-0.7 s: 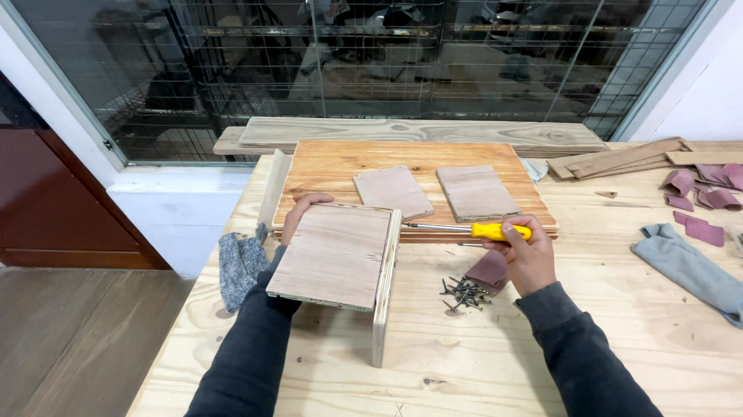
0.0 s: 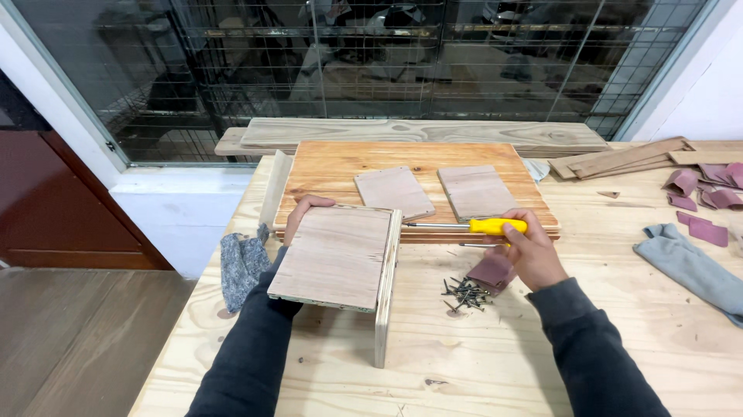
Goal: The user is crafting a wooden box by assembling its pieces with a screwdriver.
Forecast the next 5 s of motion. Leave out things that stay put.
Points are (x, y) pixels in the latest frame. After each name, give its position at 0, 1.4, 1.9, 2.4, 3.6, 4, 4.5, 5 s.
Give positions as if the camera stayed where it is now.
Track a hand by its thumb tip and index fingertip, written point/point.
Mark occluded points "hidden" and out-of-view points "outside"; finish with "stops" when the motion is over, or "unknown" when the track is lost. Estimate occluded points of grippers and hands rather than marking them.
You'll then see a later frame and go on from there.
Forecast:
partly assembled plywood box: (341, 264) (342, 265) (340, 265) (326, 268) (325, 270) (326, 271) stops
yellow-handled screwdriver: (478, 226) (478, 233) (476, 238) (470, 249) (463, 264) (464, 268) (465, 259) (470, 259)
right hand: (506, 225)/(503, 216) (510, 229)/(499, 234) (505, 230)/(495, 244) (500, 249)/(492, 248) (472, 263)/(460, 268) (472, 261)/(465, 274) (471, 267)/(472, 256) (472, 272)/(472, 260)

